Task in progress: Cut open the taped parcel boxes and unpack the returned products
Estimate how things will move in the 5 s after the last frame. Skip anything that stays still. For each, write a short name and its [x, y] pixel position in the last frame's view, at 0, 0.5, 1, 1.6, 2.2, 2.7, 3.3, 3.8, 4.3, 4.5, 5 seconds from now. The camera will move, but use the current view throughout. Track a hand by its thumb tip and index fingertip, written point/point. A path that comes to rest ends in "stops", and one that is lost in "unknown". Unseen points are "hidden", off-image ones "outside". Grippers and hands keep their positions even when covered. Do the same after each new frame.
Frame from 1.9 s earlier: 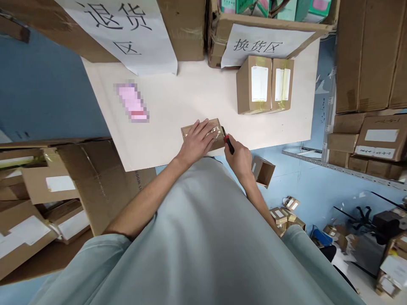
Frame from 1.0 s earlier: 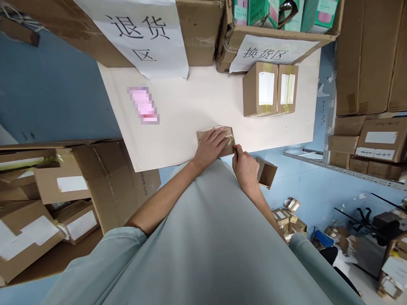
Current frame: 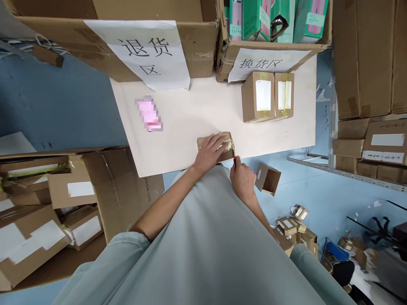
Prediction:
small taped cardboard parcel: [216, 147] [214, 146] [214, 147] [193, 152] [189, 150] [198, 143] [199, 145] [200, 139] [206, 132] stops
red and black utility knife: [235, 158] [233, 151] [237, 163] [239, 139] [234, 134] [234, 134] [234, 134] [234, 134] [234, 134] [234, 134] hidden
left hand: [222, 149]/[229, 144] [222, 149]/[228, 143] [223, 148]/[227, 144] [181, 164]/[180, 152] [173, 159]/[169, 155] [179, 147]/[177, 152] [187, 160]/[179, 153] [187, 156]/[178, 140] [207, 146]/[206, 139] [206, 143]/[206, 145] [190, 151]/[184, 135]
right hand: [236, 165]/[237, 158] [234, 155]/[235, 148] [238, 166]/[238, 158] [239, 143]/[242, 134] [210, 144]/[210, 146] [217, 141]/[221, 148] [219, 129]/[219, 130] [219, 123]/[224, 126] [217, 137]/[214, 137] [216, 144]/[214, 144] [226, 147]/[224, 132]

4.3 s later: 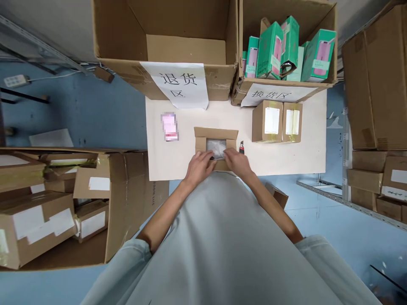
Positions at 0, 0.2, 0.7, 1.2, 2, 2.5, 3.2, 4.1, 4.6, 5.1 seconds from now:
small taped cardboard parcel: [216, 148] [217, 147] [217, 148] [215, 150] [215, 151] [216, 149] [216, 150] [215, 153] [218, 155] [209, 157]
white packing wrap: [216, 148] [216, 148] [216, 148] [216, 150] [221, 150] [222, 112] [218, 123] stops
green and pink product box: hidden hidden [219, 150] [219, 150] [219, 150] [219, 150] [221, 150] [220, 152] [224, 139] [222, 133]
left hand: [215, 160]/[215, 154] [214, 158]/[215, 160] [199, 163]/[196, 149] [207, 157]/[204, 145] [214, 153]/[215, 154] [213, 112]/[216, 110] [214, 149]/[216, 146] [212, 159]/[212, 147] [217, 154]/[213, 141] [219, 136]/[211, 137]
right hand: [225, 154]/[222, 153] [223, 160]/[222, 159] [232, 164]/[232, 149] [233, 166]/[235, 150] [234, 166]/[234, 152] [233, 166]/[232, 153] [234, 166]/[233, 153] [233, 168]/[232, 154] [225, 162]/[239, 142] [218, 157]/[235, 131]

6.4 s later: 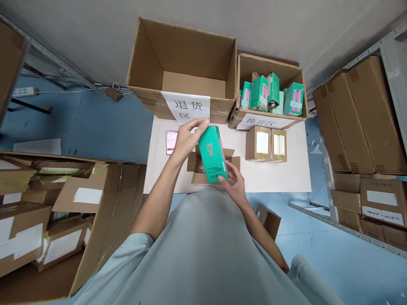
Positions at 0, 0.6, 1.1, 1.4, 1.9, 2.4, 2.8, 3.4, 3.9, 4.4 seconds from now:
green and pink product box: [213, 154] [217, 155] [216, 150] [216, 148] [217, 152] [218, 148] [221, 146] [222, 145] [220, 147] [225, 146]
left hand: [209, 120]/[210, 123] [204, 129]/[202, 127] [208, 127]/[202, 126] [208, 127]/[204, 126] [206, 123]/[206, 122] [214, 128]/[210, 124] [218, 127]/[211, 123] [212, 120]/[210, 120] [212, 127]/[215, 125] [220, 131]/[215, 126]
right hand: [219, 175]/[223, 161] [234, 171]/[221, 167] [222, 171]/[226, 159] [214, 174]/[224, 158] [232, 167]/[224, 165] [235, 166]/[231, 158] [227, 168]/[234, 156] [233, 165]/[232, 159] [238, 164]/[231, 165] [236, 166]/[242, 154]

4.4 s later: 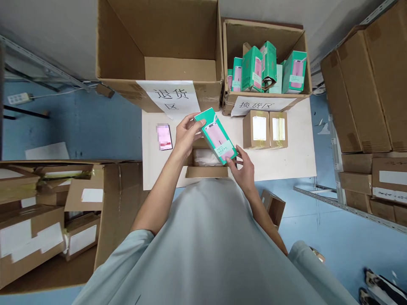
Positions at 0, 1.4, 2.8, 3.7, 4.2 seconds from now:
green and pink product box: [216, 136] [277, 68] [285, 64] stops
left hand: [205, 121]/[201, 115] [283, 84]/[278, 80] [172, 143]/[171, 138] [197, 129]/[201, 130] [193, 135]/[197, 133]
right hand: [227, 158]/[234, 144] [299, 77]/[283, 82] [224, 135]/[227, 133] [208, 132]/[206, 131] [213, 138]/[204, 132]

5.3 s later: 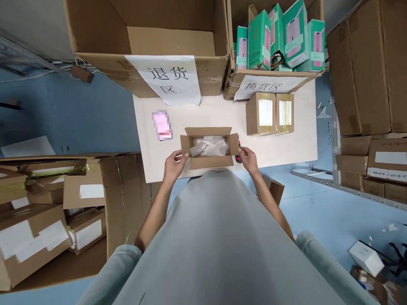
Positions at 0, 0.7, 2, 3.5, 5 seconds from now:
small taped cardboard parcel: [209, 148] [208, 151] [305, 212] hidden hidden
white packing wrap: [209, 147] [208, 148] [304, 213] hidden hidden
small taped cardboard parcel: [261, 114] [261, 114] [261, 114] hidden [214, 154]
left hand: [188, 153]/[184, 151] [192, 152]/[188, 149] [297, 203]/[293, 203] [215, 158]/[215, 154] [199, 168]/[198, 157]
right hand: [237, 147]/[237, 149] [228, 154]/[231, 151] unknown

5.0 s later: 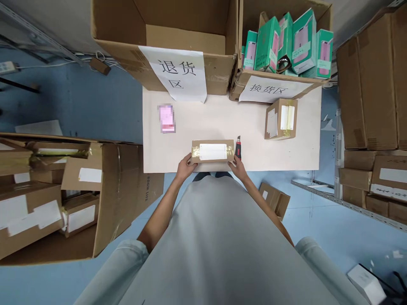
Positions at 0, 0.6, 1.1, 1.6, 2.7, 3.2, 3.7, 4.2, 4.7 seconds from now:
small taped cardboard parcel: [213, 152] [215, 151] [216, 148] [214, 153] [225, 151] [212, 151] [197, 153] [212, 152] [213, 161]
left hand: [197, 164]/[197, 153] [194, 157]/[196, 153] [198, 162]/[197, 159] [195, 154]/[193, 151] [219, 161]/[222, 157] [195, 154]/[190, 155] [174, 155]/[173, 153] [195, 156]/[191, 156] [198, 174]/[192, 174]
right hand: [227, 160]/[228, 152] [235, 154]/[233, 153] [233, 158]/[233, 154] [232, 152]/[233, 151] unknown

